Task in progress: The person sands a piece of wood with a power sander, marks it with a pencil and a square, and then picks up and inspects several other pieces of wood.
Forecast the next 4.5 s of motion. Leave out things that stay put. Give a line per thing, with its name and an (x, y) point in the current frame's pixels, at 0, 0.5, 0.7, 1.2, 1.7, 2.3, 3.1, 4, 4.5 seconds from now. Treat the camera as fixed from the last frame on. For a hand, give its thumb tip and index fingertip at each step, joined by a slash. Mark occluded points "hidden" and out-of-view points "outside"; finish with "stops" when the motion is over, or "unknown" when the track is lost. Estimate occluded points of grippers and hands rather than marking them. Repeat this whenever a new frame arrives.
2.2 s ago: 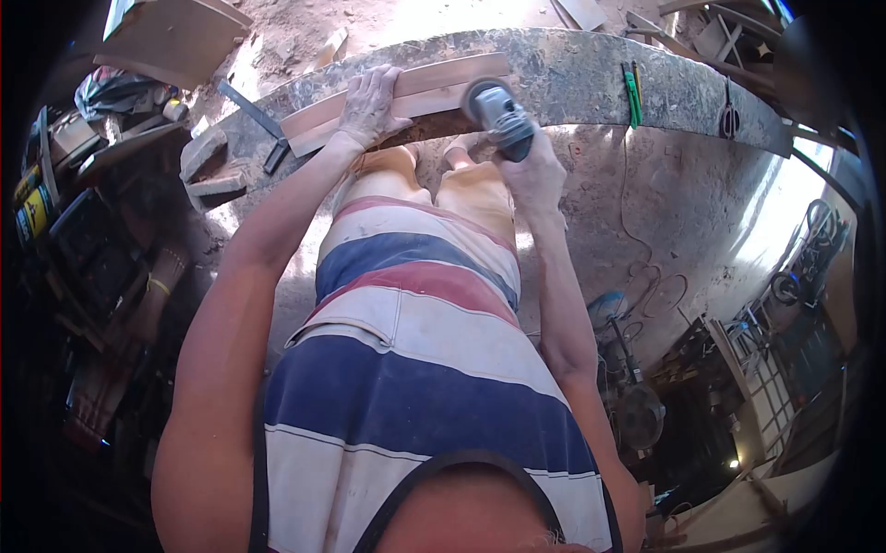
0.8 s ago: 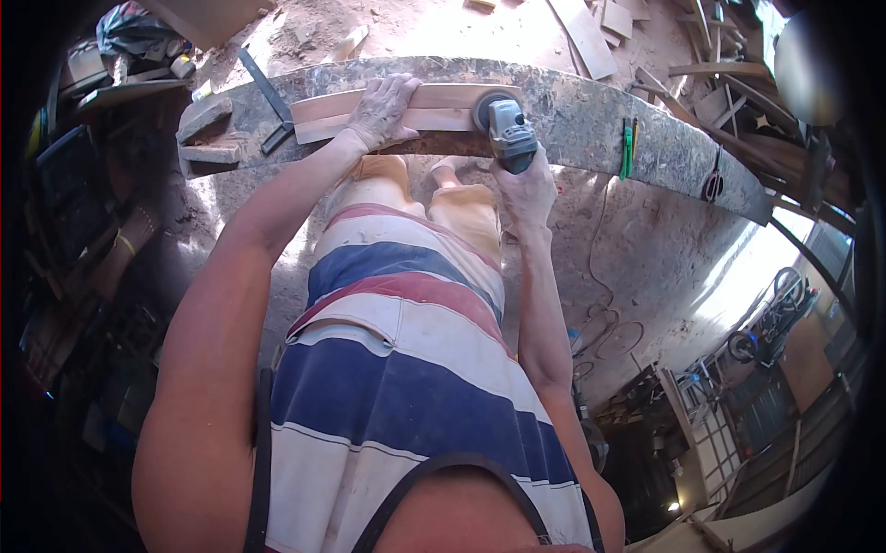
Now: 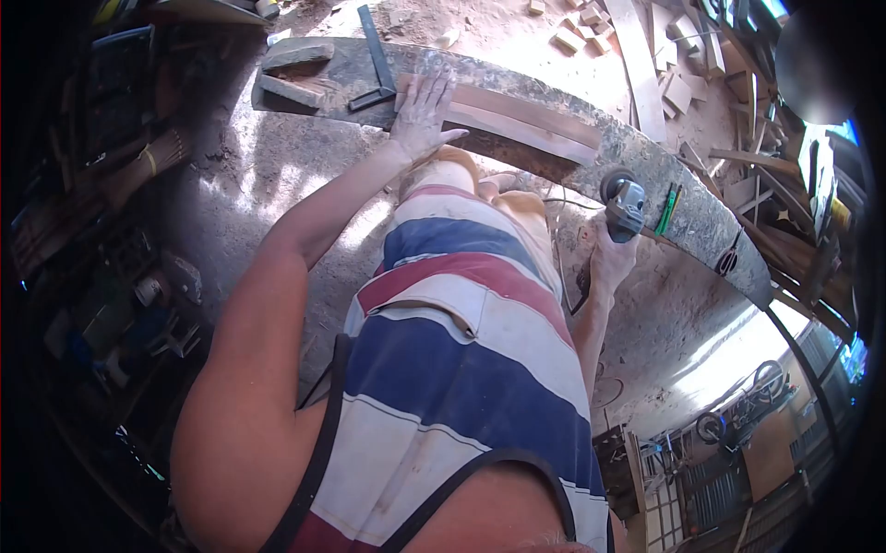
angle grinder with sanding disc: (624, 207) (597, 198) (563, 174) (611, 163) (656, 237) (671, 223) (696, 222) (698, 229) (701, 231)
left hand: (466, 134)/(456, 77) (426, 128)/(411, 76) (404, 101)/(388, 84) (520, 215)/(545, 169) (613, 273)/(650, 241) (666, 265)/(657, 249) (366, 240)/(359, 246) (386, 128)/(368, 124) (421, 84)/(392, 84)
right hand: (602, 221)/(622, 224) (576, 217)/(598, 216) (543, 198)/(571, 183) (584, 181)/(600, 179) (673, 224)/(662, 221) (688, 230)/(673, 219) (699, 224)/(701, 228) (693, 238)/(713, 246) (579, 150)/(579, 152)

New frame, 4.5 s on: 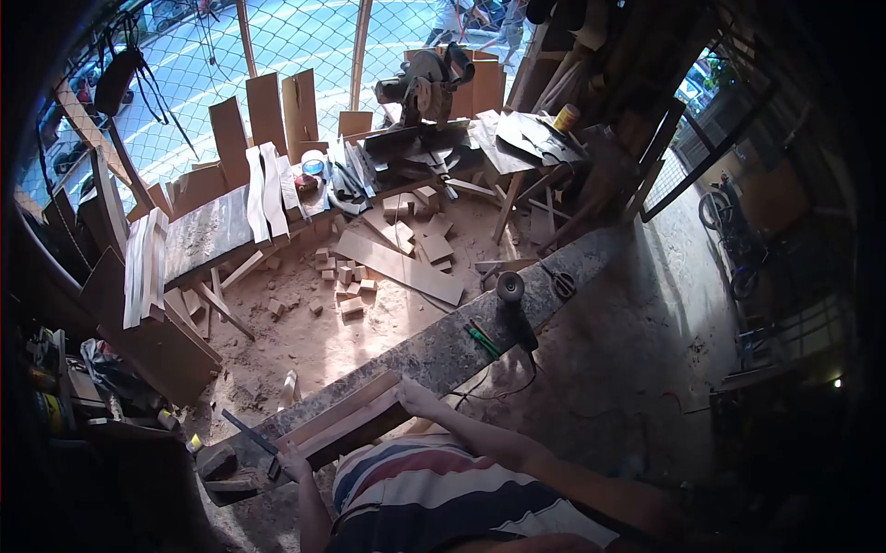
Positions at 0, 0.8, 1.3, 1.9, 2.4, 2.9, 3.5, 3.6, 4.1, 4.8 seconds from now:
pinkish curved wood piece: (339, 409) (339, 410) (340, 411) (337, 413) (366, 416) (365, 401) (362, 413) stops
pale curved wood piece: (347, 423) (349, 424) (349, 425) (347, 426) (351, 408) (357, 389) (355, 395) (356, 396) stops
left hand: (290, 438)/(278, 448) (284, 442)/(283, 444) (275, 434)/(285, 450) (279, 434)/(290, 439) (306, 453)/(306, 444) (313, 453)/(297, 419) (307, 447)/(291, 419) (308, 448)/(291, 419) (311, 447)/(285, 430) (311, 442)/(291, 438)
right hand: (392, 392)/(399, 389) (395, 385)/(396, 377) (394, 380)/(396, 377) (382, 368)/(394, 377) (426, 365)/(421, 369) (408, 343)/(409, 334) (409, 367)/(410, 356) (411, 369)/(412, 358) (418, 375)/(414, 363) (415, 382)/(418, 362)

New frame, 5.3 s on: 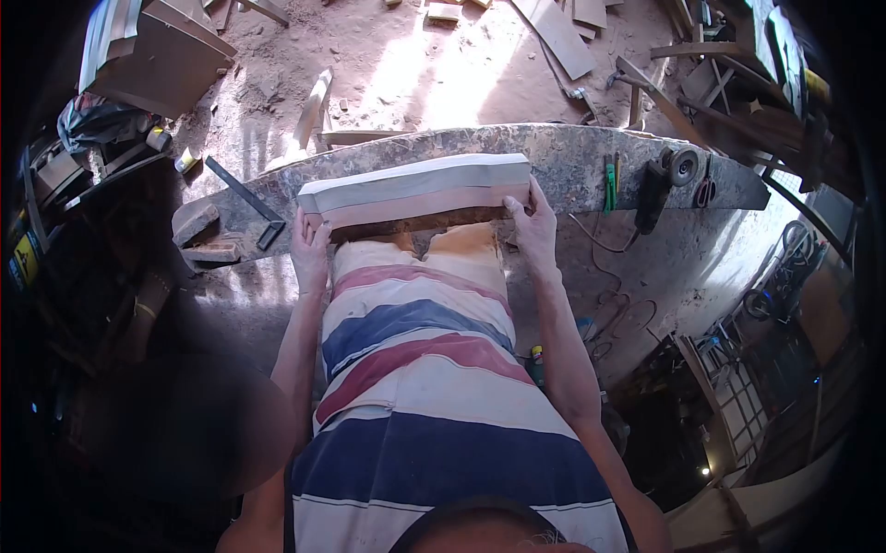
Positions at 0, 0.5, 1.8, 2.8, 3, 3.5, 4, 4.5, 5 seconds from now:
pale curved wood piece: (415, 178) (412, 176) (409, 158) stops
metal try square: (252, 198) (252, 198) (248, 200) (448, 208) (462, 197) (457, 180) (459, 183) (461, 189) (461, 192)
yellow pencil: (617, 167) (617, 167) hidden (616, 162) (614, 161) (575, 207) (552, 195) stops
left hand: (323, 223)/(300, 207) (309, 212)/(301, 201) (275, 216)/(258, 218) (427, 223)/(423, 196) (442, 207)/(446, 182) (431, 185)/(447, 164) (433, 186)/(447, 166) (436, 193)/(446, 173) (436, 199)/(451, 178)
right hand: (508, 198)/(528, 173) (515, 195)/(529, 171) (541, 238)/(551, 229) (614, 170)/(618, 166) (611, 168)/(618, 165) (572, 198)/(549, 195) (541, 188)/(533, 171) stops

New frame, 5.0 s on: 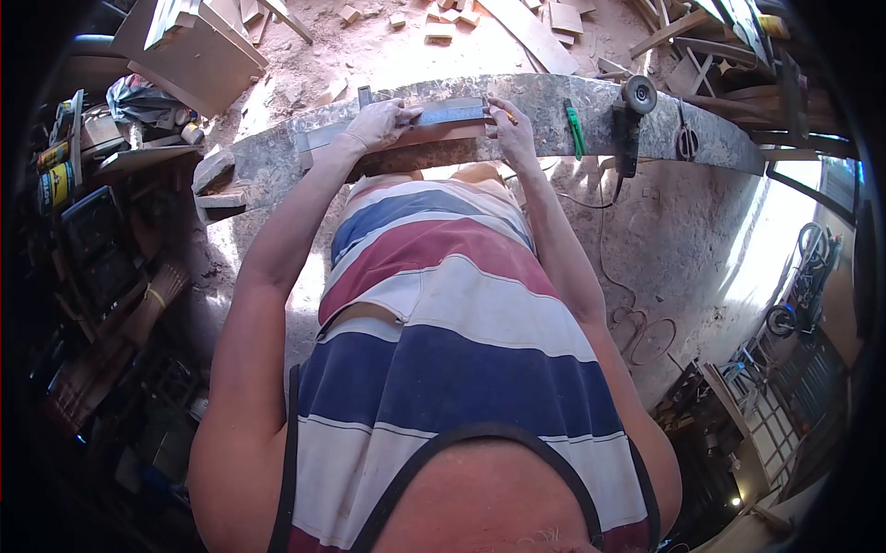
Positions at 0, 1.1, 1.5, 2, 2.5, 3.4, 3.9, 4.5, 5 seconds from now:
yellow pencil: (507, 115) (467, 100) (470, 96) (454, 157) (452, 156) (461, 151) (479, 144) (459, 117) (477, 141)
left hand: (408, 126)/(422, 112) (407, 128)/(421, 113) (407, 129)/(419, 112) (445, 119)/(436, 124) (429, 167)/(423, 98) (428, 156)/(435, 104) stops
right hand: (493, 106)/(486, 101) (453, 104)/(450, 105) (455, 94)/(452, 99) (433, 155)/(436, 154) (431, 145)/(429, 154) (446, 139)/(440, 145) (471, 139)/(465, 138) (448, 106)/(447, 100) (465, 134)/(462, 129)

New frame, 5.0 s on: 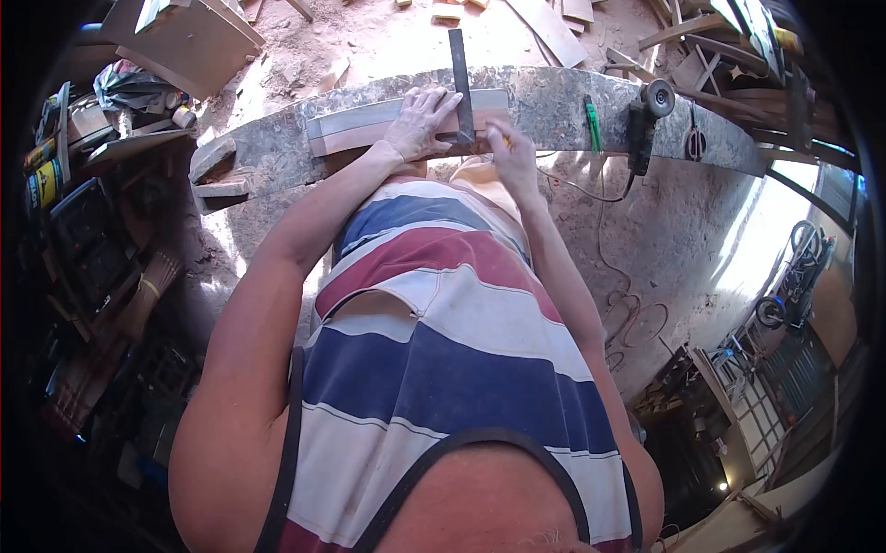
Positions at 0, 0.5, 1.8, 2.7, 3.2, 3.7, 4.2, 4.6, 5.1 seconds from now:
metal try square: (462, 94) (461, 90) (396, 100) (386, 116) (383, 110) (379, 106) (380, 104) (375, 101) (318, 159)
yellow pencil: (503, 135) (498, 157) (461, 59) (477, 59) (550, 126) (513, 149) (501, 148) (572, 150) (395, 136)
left hand: (447, 148)/(460, 95) (451, 146)/(458, 96) (411, 115)/(393, 125) (412, 111)/(386, 125) (411, 117)/(387, 130) (405, 121)/(382, 131) (407, 121)/(386, 130) (402, 114)/(385, 126) (284, 162)/(316, 180)
right hand: (492, 128)/(487, 121) (486, 158)/(484, 159) (464, 82)/(465, 78) (477, 77)/(479, 73) (542, 119)/(538, 120) (509, 138)/(508, 140) (500, 136)/(497, 137) (568, 137)/(568, 137) (385, 152)/(379, 136)

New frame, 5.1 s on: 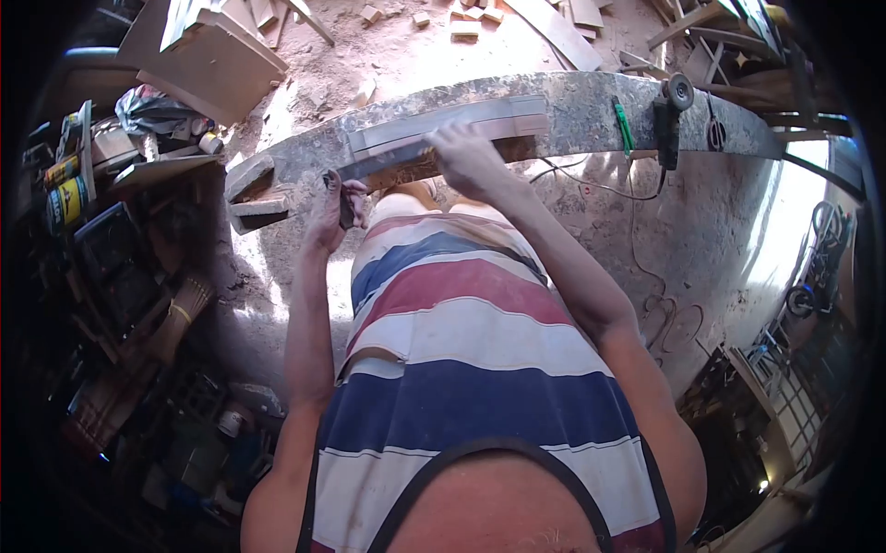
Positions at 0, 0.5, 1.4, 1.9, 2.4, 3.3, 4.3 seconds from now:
metal try square: (368, 166) (355, 168) (364, 140) (361, 140) (361, 140) (362, 134) (367, 140)
yellow pencil: (446, 141) (397, 151) (476, 168) (457, 159) (457, 157) (456, 153) (438, 136)
left hand: (333, 170)/(365, 189) (346, 167)/(337, 152) (345, 147)/(351, 147) (337, 150)/(351, 144) (342, 147)/(349, 149) (346, 146)/(344, 133) (346, 155)/(348, 143)
right hand: (437, 156)/(430, 142) (393, 154)/(402, 153) (474, 151)/(471, 169) (454, 147)/(449, 156) (452, 151)/(450, 145) (454, 148)/(449, 143) (429, 136)/(431, 126)

